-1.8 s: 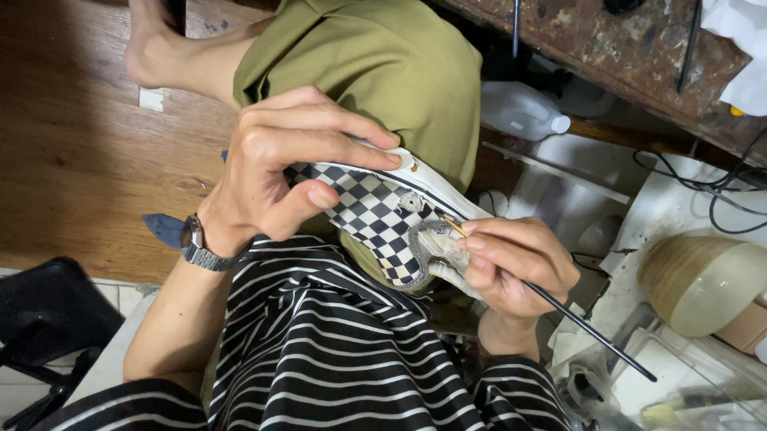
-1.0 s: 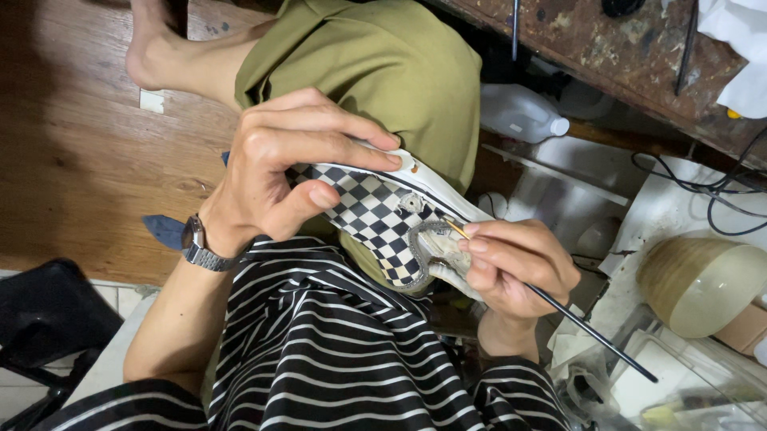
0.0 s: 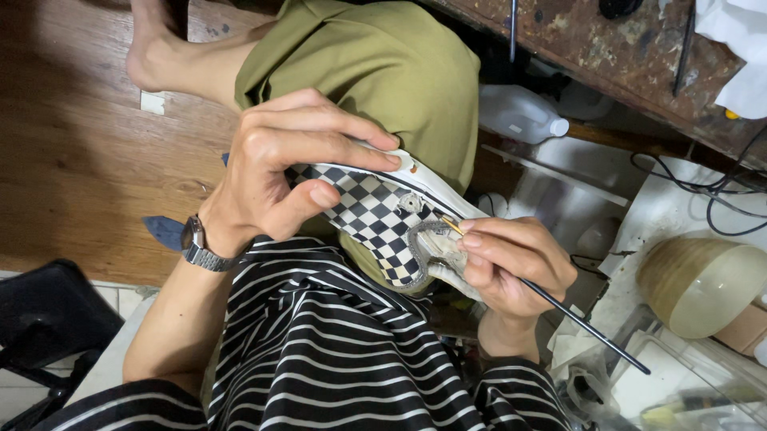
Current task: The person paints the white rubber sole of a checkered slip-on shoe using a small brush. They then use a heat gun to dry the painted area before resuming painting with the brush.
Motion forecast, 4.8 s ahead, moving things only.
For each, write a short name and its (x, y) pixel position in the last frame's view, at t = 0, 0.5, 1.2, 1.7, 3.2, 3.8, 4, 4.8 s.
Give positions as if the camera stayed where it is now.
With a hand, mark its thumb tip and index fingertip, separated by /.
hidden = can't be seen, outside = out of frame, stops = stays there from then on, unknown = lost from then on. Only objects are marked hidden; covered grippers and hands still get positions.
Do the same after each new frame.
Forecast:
thin black paintbrush: (542, 293) (541, 294) (548, 297) (550, 297) (549, 296) (533, 306) (526, 314) (513, 319)
right hand: (468, 260)/(469, 239) (468, 258)/(469, 240) (471, 258)/(474, 248) (475, 255)/(477, 247) (472, 265)/(477, 242) (463, 273)/(466, 248) (456, 266)/(462, 250) (457, 252)/(451, 255)

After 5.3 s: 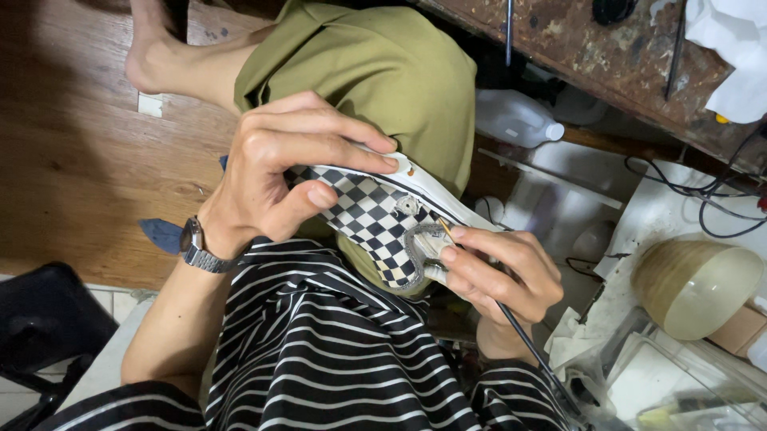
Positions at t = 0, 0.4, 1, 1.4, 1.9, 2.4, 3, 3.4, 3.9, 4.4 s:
thin black paintbrush: (509, 317) (512, 319) (500, 327) (500, 328) (505, 325) (506, 326) (506, 327) (494, 330) (486, 332) (488, 330)
right hand: (459, 245)/(448, 251) (454, 253)/(451, 252) (461, 253)/(446, 262) (453, 251)/(444, 261) (460, 249)/(448, 259) (462, 251)/(451, 262) (452, 262)/(450, 267) (453, 253)/(443, 266) (441, 250)/(434, 264) (443, 250)/(434, 262)

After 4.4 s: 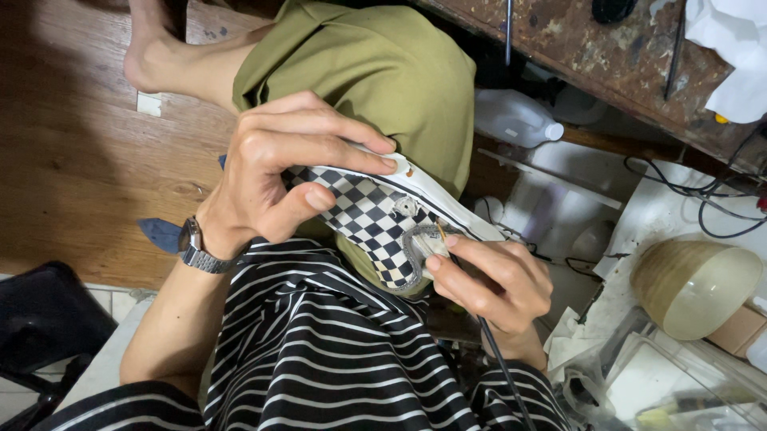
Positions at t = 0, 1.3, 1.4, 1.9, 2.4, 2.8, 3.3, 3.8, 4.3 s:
checkered slip-on shoe: (399, 225) (399, 224) (399, 225) (397, 225) (379, 250) (367, 279) (366, 307) (345, 327) (368, 270)
thin black paintbrush: (487, 330) (490, 324) (492, 324) (506, 324) (549, 304) (601, 270) (587, 261) (562, 276) outside
left hand: (325, 198)/(389, 170) (325, 199)/(390, 171) (328, 200)/(391, 169) (323, 196)/(389, 170) (323, 196)/(386, 176) (324, 183)/(377, 190) (335, 189)/(394, 220) (349, 166)/(403, 224) (451, 114)/(426, 182)
right hand: (442, 250)/(433, 262) (442, 250)/(436, 257) (444, 252)/(436, 258) (446, 265)/(447, 256) (486, 240)/(484, 254) (553, 233)/(558, 229) (570, 249)/(581, 232) (542, 266)/(544, 245) outside

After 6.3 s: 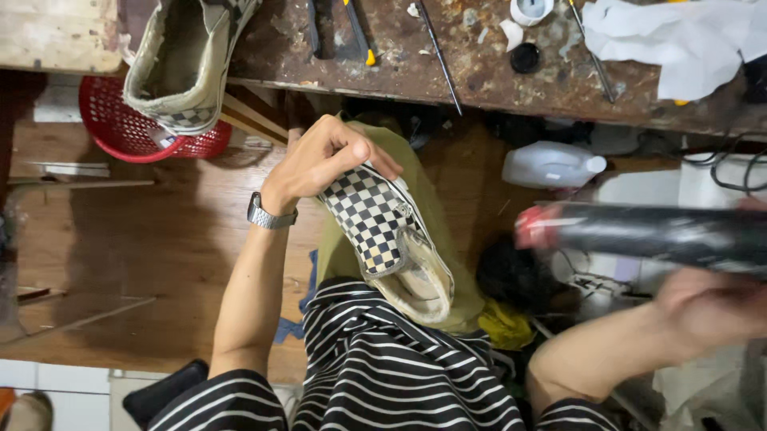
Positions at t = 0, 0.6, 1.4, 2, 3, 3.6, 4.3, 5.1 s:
checkered slip-on shoe: (383, 237) (395, 236) (378, 239) (370, 239) (360, 247) stops
thin black paintbrush: hidden (648, 281) (644, 268) (645, 261) (649, 248) (623, 235) (643, 254) (640, 251)
black heat gun with red nozzle: (665, 233) (605, 242) (605, 224) (600, 208) (606, 197) (591, 194) (608, 214) (604, 212)
left hand: (371, 149)/(393, 179) (372, 152)/(395, 180) (376, 145)/(393, 181) (369, 136)/(391, 177) (351, 138)/(384, 182) stops
right hand: outside (622, 274)/(702, 217) (623, 256)/(710, 214) (630, 238)/(702, 213) (637, 230)/(710, 199) (607, 226)/(668, 171) (632, 256)/(703, 193) (623, 250)/(690, 178)

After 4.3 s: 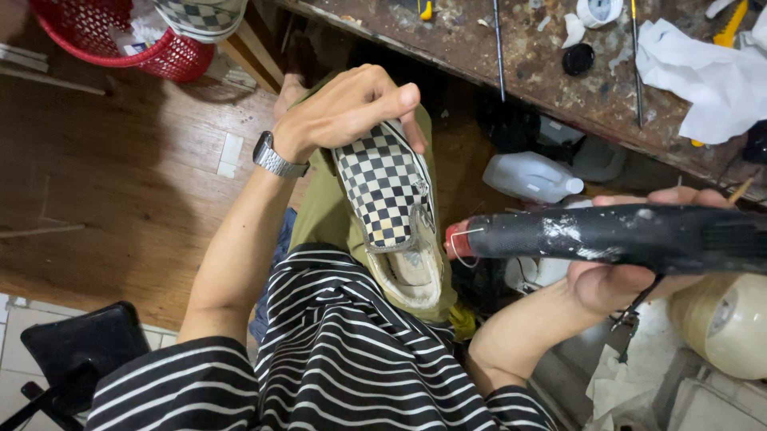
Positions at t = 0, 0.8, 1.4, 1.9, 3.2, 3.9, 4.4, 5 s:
thin black paintbrush: (657, 280) (657, 277) (657, 282) (640, 286) (644, 284) (644, 281) (643, 282) (653, 284)
right hand: (645, 281)/(732, 234) (642, 273)/(722, 218) (649, 281)/(733, 224) (630, 269)/(741, 244) (631, 278)/(724, 229) (634, 268)/(737, 228) (628, 278)/(724, 236) (639, 281)/(718, 210)

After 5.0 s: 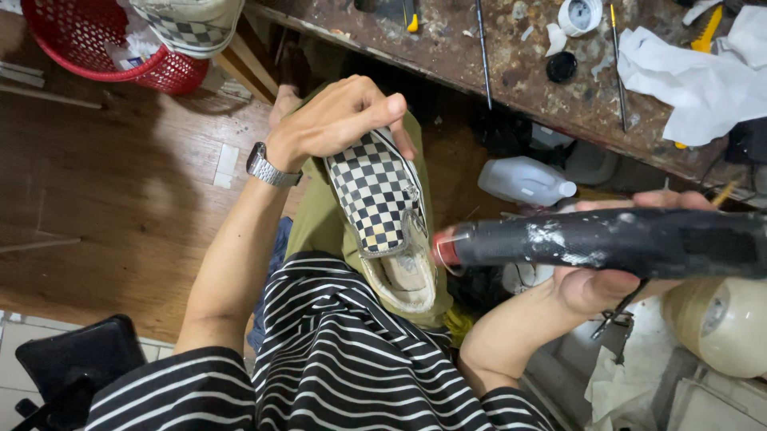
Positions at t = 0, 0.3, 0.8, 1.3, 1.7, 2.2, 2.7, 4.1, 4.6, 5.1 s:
checkered slip-on shoe: (381, 219) (380, 220) (380, 219) (388, 212) (397, 214) (403, 214) (380, 215) (477, 174) (398, 158) (385, 174)
thin black paintbrush: (641, 284) (626, 287) (636, 279) (742, 263) hidden hidden hidden hidden (537, 268) (503, 335)
black heat gun with red nozzle: (609, 242) (602, 232) (605, 230) (726, 204) outside (748, 101) stops
left hand: (405, 100)/(411, 156) (407, 102)/(412, 156) (406, 102)/(412, 158) (413, 100)/(413, 158) (414, 102)/(415, 160) (420, 100)/(418, 157) (394, 108)/(400, 148) (346, 269)/(378, 138) (284, 153)/(279, 83) (251, 121)/(250, 97)
right hand: (627, 282)/(701, 211) (616, 273)/(717, 228) (623, 271)/(721, 215) (760, 230)/outside outside (742, 49)/outside (740, 215)/(724, 175) (607, 186)/(571, 159) (534, 225)/(555, 193) (482, 320)/(537, 254)

